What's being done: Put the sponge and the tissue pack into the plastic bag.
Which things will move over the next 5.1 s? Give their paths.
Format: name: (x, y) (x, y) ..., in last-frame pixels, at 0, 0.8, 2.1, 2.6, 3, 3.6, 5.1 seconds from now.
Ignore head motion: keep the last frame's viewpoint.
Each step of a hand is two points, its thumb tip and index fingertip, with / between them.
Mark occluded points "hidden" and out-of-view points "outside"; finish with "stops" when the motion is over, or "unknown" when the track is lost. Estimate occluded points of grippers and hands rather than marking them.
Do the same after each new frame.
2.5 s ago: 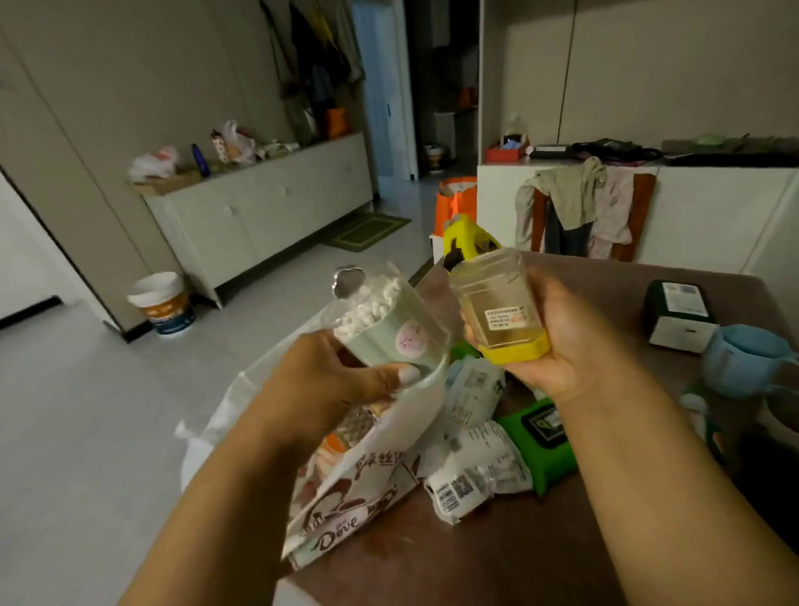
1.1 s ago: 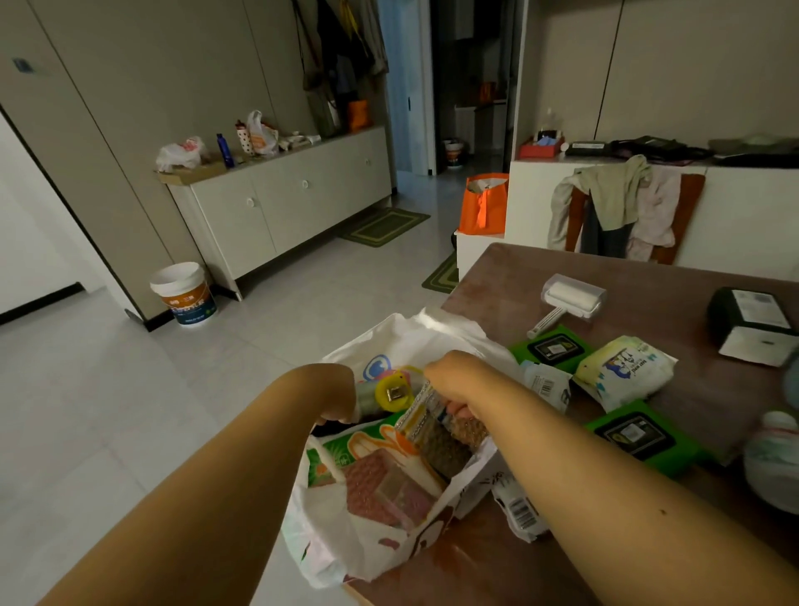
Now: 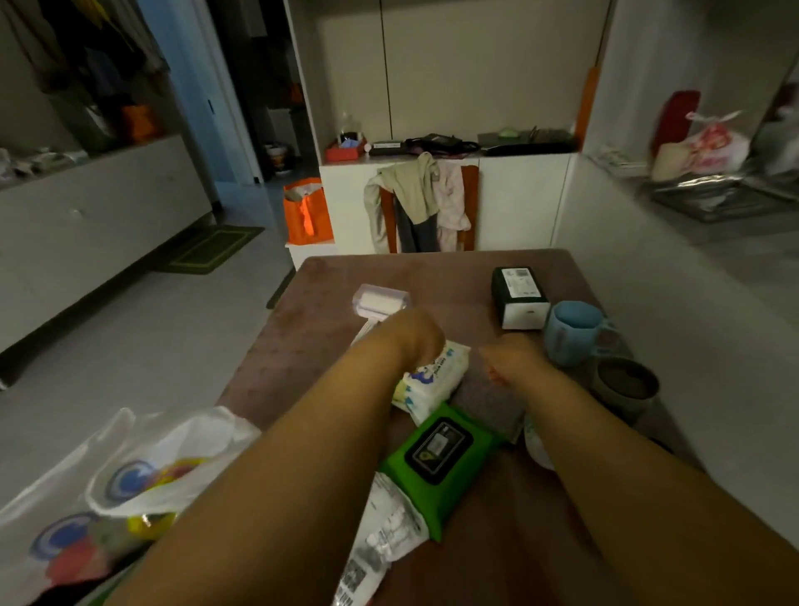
white plastic shopping bag: (119, 500) (119, 500) outside outside outside stops
purple-silver scouring sponge: (487, 394) (476, 369) (121, 603) outside stops
white wipes pack with QR code: (378, 535) (378, 535) (378, 535) (378, 535) (378, 535) (375, 545) (463, 449)
green wipes pack with black lid: (438, 460) (438, 460) (438, 460) (438, 460) (438, 460) (438, 460) (509, 468)
left hand: (425, 356)/(423, 349) (435, 323)/(430, 330) (58, 537)/(35, 595) (45, 426)/(45, 491) (239, 339)/(264, 394) (372, 350)/(370, 397) (425, 390)/(418, 420)
right hand: (482, 343)/(476, 358) (471, 348)/(483, 354) (68, 578)/(143, 568) (173, 335)/(173, 374) (350, 417)/(361, 431) (363, 517)/(385, 490) (453, 416)/(448, 420)

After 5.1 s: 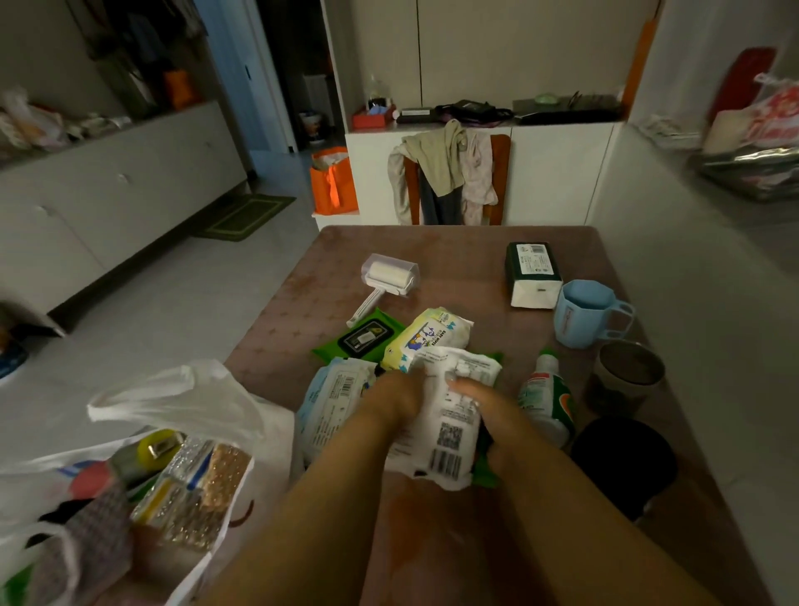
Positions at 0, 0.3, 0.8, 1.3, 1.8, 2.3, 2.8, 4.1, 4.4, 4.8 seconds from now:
white plastic shopping bag: (162, 487) (162, 487) (162, 487) outside outside (116, 579) (169, 549) (207, 533) (123, 491) (123, 491)
white wipes pack with QR code: (443, 415) (411, 396) outside outside outside outside stops
green wipes pack with black lid: (487, 437) (472, 453) outside outside (97, 563) (132, 499) (158, 510) stops
left hand: (415, 357)/(410, 386) (368, 304)/(378, 349) outside outside/(10, 495) outside outside outside outside outside (308, 249)/(337, 293)
right hand: (438, 383)/(435, 387) (422, 350)/(410, 352) (108, 334)/(98, 334) outside outside/(46, 510) (140, 437)/(195, 432) (191, 334)/(178, 341) (132, 307)/(153, 318) (171, 255)/(209, 298) (384, 338)/(387, 372)

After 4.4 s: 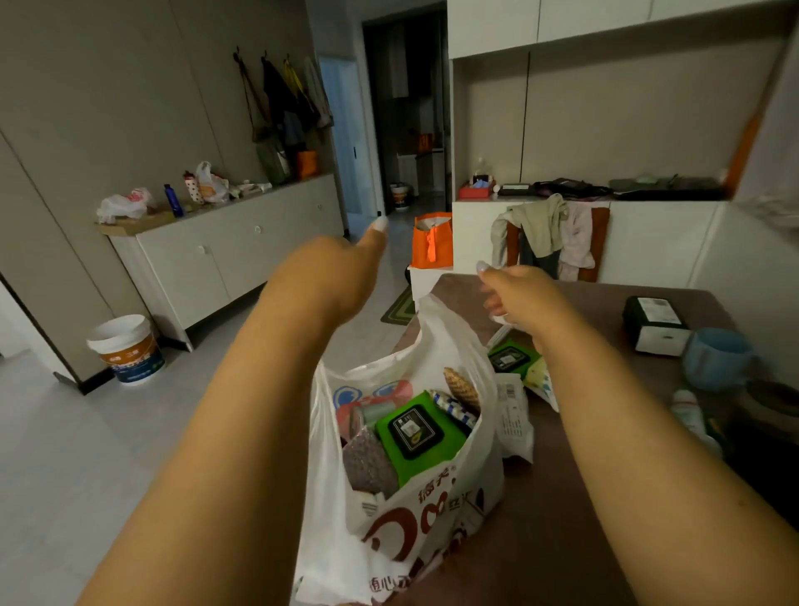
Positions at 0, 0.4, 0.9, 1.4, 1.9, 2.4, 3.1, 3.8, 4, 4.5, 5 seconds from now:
white plastic shopping bag: (406, 481) (406, 481) (406, 481) (406, 481) (406, 481) (406, 481) (469, 498) (431, 514) (431, 514) (431, 514) (404, 515)
blue and white wipes pack: (512, 416) (512, 416) (499, 420) (565, 343) (530, 359) (575, 322) (389, 356) (339, 428) (370, 433) (404, 447) (366, 457)
yellow and white wipes pack: (541, 379) (541, 379) (541, 379) (552, 372) (564, 366) (602, 313) (487, 253) (427, 379) (464, 319) (510, 290) (457, 329)
left hand: (385, 216)/(367, 273) (569, 261)/(566, 295) (506, 286)/(520, 306) (565, 314)/(566, 333) (538, 336)/(534, 341) (581, 298)/(581, 307) (400, 340)/(372, 354) (334, 393)/(320, 414) (353, 395)/(355, 424) (377, 404)/(365, 407) (306, 369)/(284, 393)
right hand: (477, 261)/(477, 292) (552, 347)/(555, 374) (491, 394)/(495, 409) (566, 307)/(550, 335) (546, 365)/(556, 375) (591, 316)/(608, 318) (515, 226)/(485, 218) (442, 349)/(421, 348) (480, 299)/(465, 289) (527, 279)/(515, 267) (451, 303)/(476, 303)

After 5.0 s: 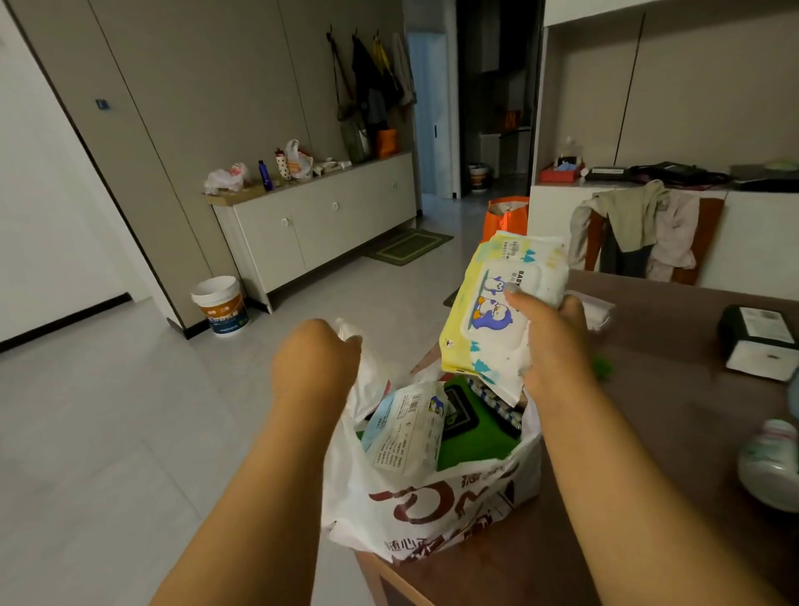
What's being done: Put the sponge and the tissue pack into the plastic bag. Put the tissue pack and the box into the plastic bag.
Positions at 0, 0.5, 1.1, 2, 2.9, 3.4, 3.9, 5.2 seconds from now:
white plastic shopping bag: (424, 481) (402, 473) (420, 450) (462, 416) (462, 416) (470, 425) (478, 435) (601, 390)
yellow and white wipes pack: (504, 315) (414, 406) (424, 422) (424, 422) (424, 422) (424, 422) (424, 422) hidden
left hand: (355, 335)/(334, 354) (330, 274)/(351, 298) (323, 263)/(342, 289) (478, 238)/(477, 273) (634, 374)/(595, 369) unknown
right hand: (500, 288)/(528, 291) (400, 360)/(424, 360) (510, 256)/(514, 248) (544, 280)/(559, 280) (729, 388)/(747, 408) unknown

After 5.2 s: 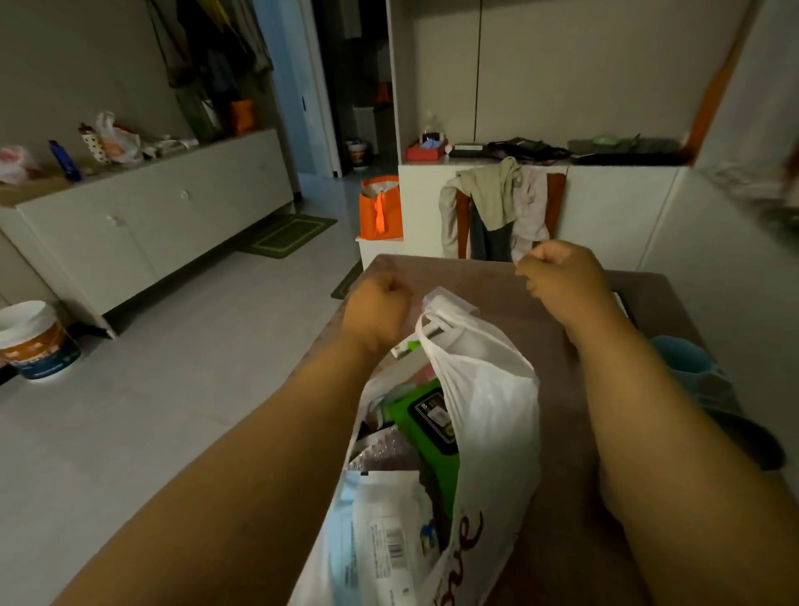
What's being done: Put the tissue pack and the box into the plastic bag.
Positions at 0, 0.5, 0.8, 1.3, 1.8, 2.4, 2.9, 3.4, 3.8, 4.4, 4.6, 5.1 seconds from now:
white plastic shopping bag: (443, 469) (443, 469) (443, 469) (443, 469) (404, 515) (418, 484) (430, 447) (449, 428) (456, 441) stops
green wipes pack with black lid: hidden hidden hidden (413, 267) (356, 373) (492, 470) stops
dark green and white tissue box: (621, 309) (621, 309) (621, 309) (621, 309) (621, 309) (621, 309) (621, 309) (621, 309) (621, 309) (621, 309) (600, 319) (583, 215)

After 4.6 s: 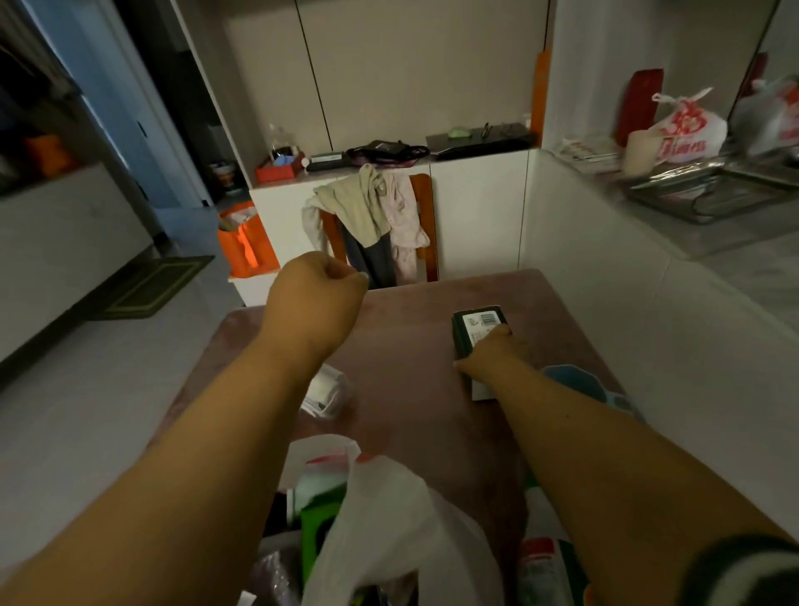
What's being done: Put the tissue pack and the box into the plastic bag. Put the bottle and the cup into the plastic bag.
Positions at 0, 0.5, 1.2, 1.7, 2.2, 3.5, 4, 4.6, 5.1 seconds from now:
white plastic shopping bag: (381, 531) (381, 531) (381, 531) (381, 531) (381, 531) (353, 536) (359, 531) (350, 546) (325, 573)
dark green and white tissue box: (482, 350) (398, 264) outside (350, 545) (320, 539) stops
white bottle with green cap: (547, 556) (547, 556) (547, 556) (547, 556) (547, 556) (547, 556) (547, 556) (568, 525) outside
left hand: (361, 271)/(365, 283) (319, 233)/(314, 276) outside (259, 591)/(289, 574) (166, 555)/outside outside outside outside outside
right hand: (456, 367)/(502, 334) (410, 248)/(450, 248) unknown

